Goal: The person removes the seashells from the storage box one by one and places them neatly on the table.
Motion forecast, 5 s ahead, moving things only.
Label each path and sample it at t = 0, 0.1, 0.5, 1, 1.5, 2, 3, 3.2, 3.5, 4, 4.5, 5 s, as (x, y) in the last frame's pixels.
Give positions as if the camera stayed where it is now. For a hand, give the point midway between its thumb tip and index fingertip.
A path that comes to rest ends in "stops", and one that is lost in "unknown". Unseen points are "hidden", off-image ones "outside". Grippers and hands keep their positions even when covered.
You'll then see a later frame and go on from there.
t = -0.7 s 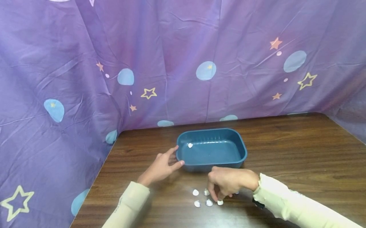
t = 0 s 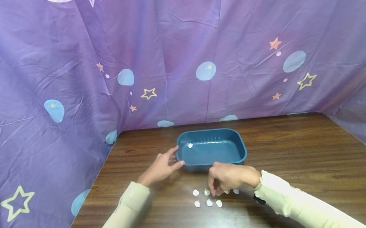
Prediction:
small white seashell: (190, 146) (190, 146) (190, 146) (190, 146) (190, 146) (190, 146) (195, 146) (196, 146) (197, 146) (200, 147) (204, 151) (210, 155)
right hand: (221, 193) (220, 191) (217, 180) (208, 164) (204, 148) (196, 144) (199, 143) (201, 143) (203, 146) (204, 145) (208, 147) (212, 152)

